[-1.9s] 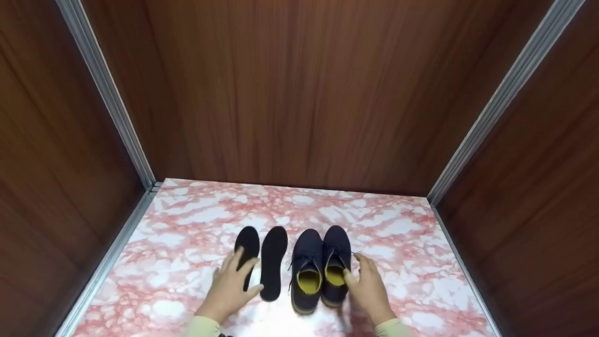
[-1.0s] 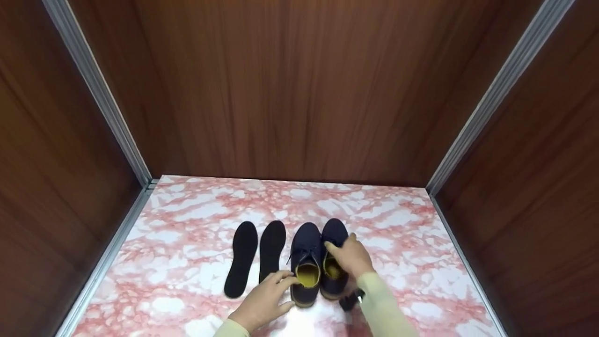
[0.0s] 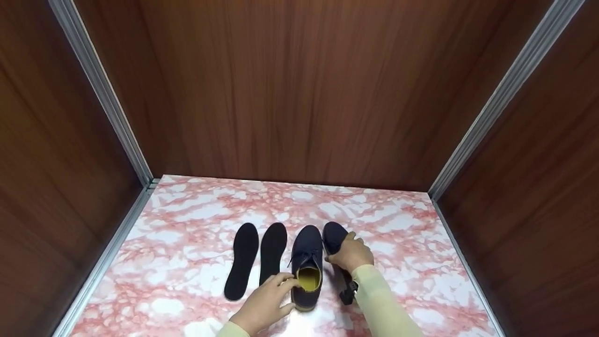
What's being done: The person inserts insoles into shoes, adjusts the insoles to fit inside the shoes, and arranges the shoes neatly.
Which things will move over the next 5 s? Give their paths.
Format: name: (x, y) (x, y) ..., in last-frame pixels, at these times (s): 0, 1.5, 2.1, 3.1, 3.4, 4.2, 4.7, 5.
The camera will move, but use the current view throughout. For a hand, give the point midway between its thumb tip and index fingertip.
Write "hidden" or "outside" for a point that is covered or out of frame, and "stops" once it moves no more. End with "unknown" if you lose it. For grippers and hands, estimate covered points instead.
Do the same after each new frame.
navy shoe with yellow lining: (339, 259) (361, 255) stops
left hand: (302, 289) (302, 289) (306, 289) (309, 280) (307, 279) (310, 276) (302, 277) (286, 284)
right hand: (345, 244) (362, 250) (363, 250) (358, 252) stops

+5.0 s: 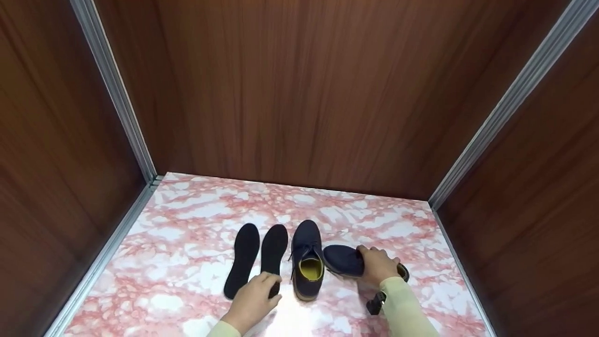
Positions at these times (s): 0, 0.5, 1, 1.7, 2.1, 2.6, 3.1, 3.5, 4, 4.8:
navy shoe with yellow lining: (361, 263) (365, 261) (362, 253) (337, 258) (327, 266) (316, 277) (307, 290) (305, 303) (302, 313) (303, 314)
left hand: (286, 285) (274, 298) (264, 302) (263, 300) (263, 300) (263, 298) (262, 296) stops
right hand: (360, 259) (364, 256) (362, 250) (338, 251) (330, 261) (318, 272) (308, 285) (305, 299) (305, 309) (301, 311)

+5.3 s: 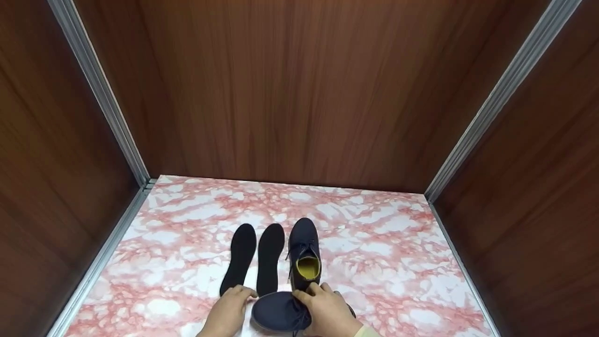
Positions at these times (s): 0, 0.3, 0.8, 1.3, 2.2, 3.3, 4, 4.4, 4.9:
left hand: (258, 295) (259, 295) (264, 291) (277, 306) (272, 306) (255, 280) (241, 286) (236, 285) (236, 277)
right hand: (298, 311) (293, 312) (299, 307) (298, 308) (324, 307) stops

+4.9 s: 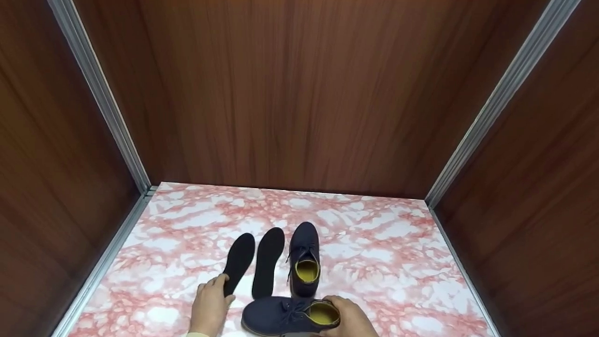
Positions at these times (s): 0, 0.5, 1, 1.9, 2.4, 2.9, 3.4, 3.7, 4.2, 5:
black insole: (237, 266) (235, 266) (233, 265) (250, 262) (260, 262) (267, 262) (274, 262) (279, 263) (281, 263) (287, 264)
left hand: (236, 284) (232, 289) (232, 284) (246, 280) (254, 281) (260, 280) (266, 280) (270, 279) (274, 280) (280, 280)

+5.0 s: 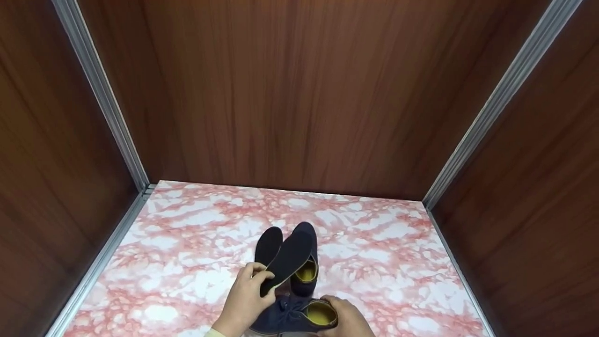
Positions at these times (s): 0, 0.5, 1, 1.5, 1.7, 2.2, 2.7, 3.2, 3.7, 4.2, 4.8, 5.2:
black insole: (285, 263) (295, 265) (303, 268) (310, 272) (312, 274) (318, 277) (319, 280) (321, 283) (331, 276) (335, 273) (353, 272) (355, 284)
left hand: (278, 279) (286, 281) (294, 284) (302, 288) (304, 290) (309, 291) (308, 281) (311, 289) (323, 293) (331, 302) (315, 308) (315, 314)
right hand: (323, 314) (322, 315) (327, 287) (337, 268) (336, 269) (330, 273) (335, 273) (336, 272) (331, 267) (334, 267) (348, 262) (346, 277)

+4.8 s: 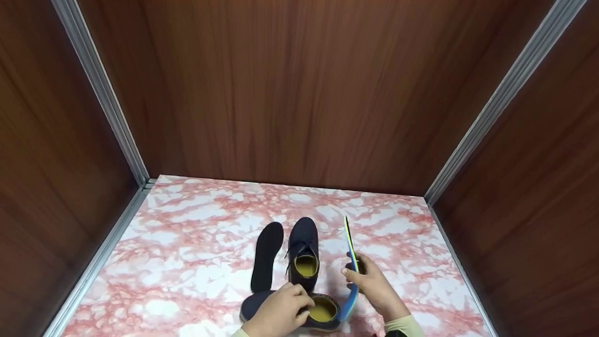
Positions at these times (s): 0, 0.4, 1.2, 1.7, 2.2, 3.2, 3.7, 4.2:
black insole: (354, 268) (356, 280) (343, 299) stops
left hand: (316, 304) (316, 309) (316, 317) (313, 317) (318, 310) (317, 307) (321, 306) (314, 309)
right hand: (349, 258) (347, 273) (339, 297) (340, 298) stops

